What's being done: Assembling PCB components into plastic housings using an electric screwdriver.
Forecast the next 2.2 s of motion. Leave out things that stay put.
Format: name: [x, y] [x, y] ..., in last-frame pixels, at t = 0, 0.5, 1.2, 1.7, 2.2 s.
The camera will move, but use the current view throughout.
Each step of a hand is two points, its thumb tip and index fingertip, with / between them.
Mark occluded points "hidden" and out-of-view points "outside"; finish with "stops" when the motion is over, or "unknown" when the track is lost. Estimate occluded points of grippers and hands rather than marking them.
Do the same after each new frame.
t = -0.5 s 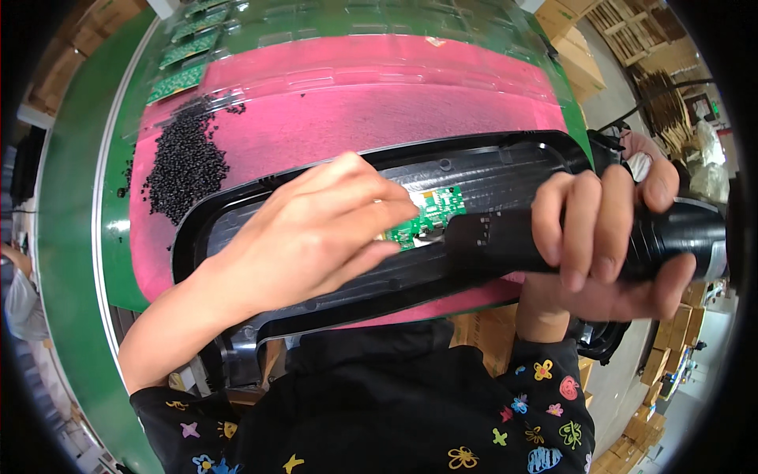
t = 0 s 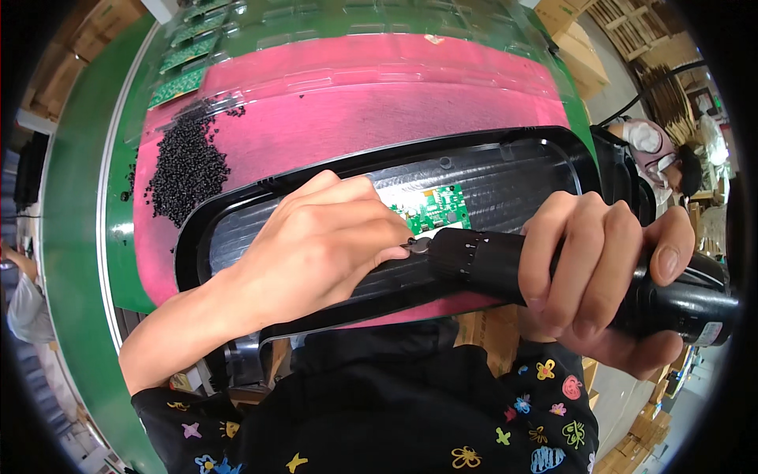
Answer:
black electric screwdriver: [580, 280] [609, 201] [600, 144] [507, 93] [407, 105]
black plastic housing with green circuit board: [391, 249] [391, 249] [391, 249] [385, 229] [220, 110]
left hand: [388, 257]/[396, 235] [374, 228]/[394, 209] [184, 193]/[177, 101] [234, 359]/[249, 324] [119, 416]/[110, 389]
right hand: [653, 371]/[675, 256] [667, 216]/[610, 133] [595, 168]/[541, 114] [582, 84]/[563, 82] [704, 197]/[718, 197]

